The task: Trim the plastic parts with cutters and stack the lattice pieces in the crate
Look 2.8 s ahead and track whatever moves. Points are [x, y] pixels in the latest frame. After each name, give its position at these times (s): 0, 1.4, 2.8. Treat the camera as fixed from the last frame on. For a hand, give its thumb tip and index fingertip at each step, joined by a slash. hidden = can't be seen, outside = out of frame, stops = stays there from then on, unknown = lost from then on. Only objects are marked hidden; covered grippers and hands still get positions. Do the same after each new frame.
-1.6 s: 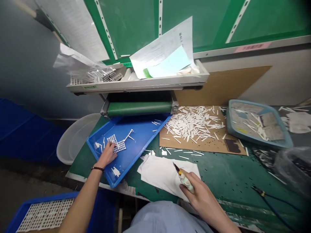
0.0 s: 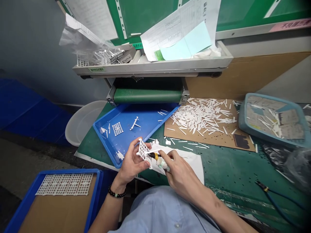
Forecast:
yellow-handled cutters: [159, 159] [161, 158] [175, 151]
white plastic lattice piece: [144, 153] [148, 151] [166, 147]
left hand: [149, 162]/[142, 139] [155, 161]/[147, 143] [167, 148]/[165, 142]
right hand: [171, 170]/[159, 151] [173, 168]/[163, 150] [182, 156]/[181, 153]

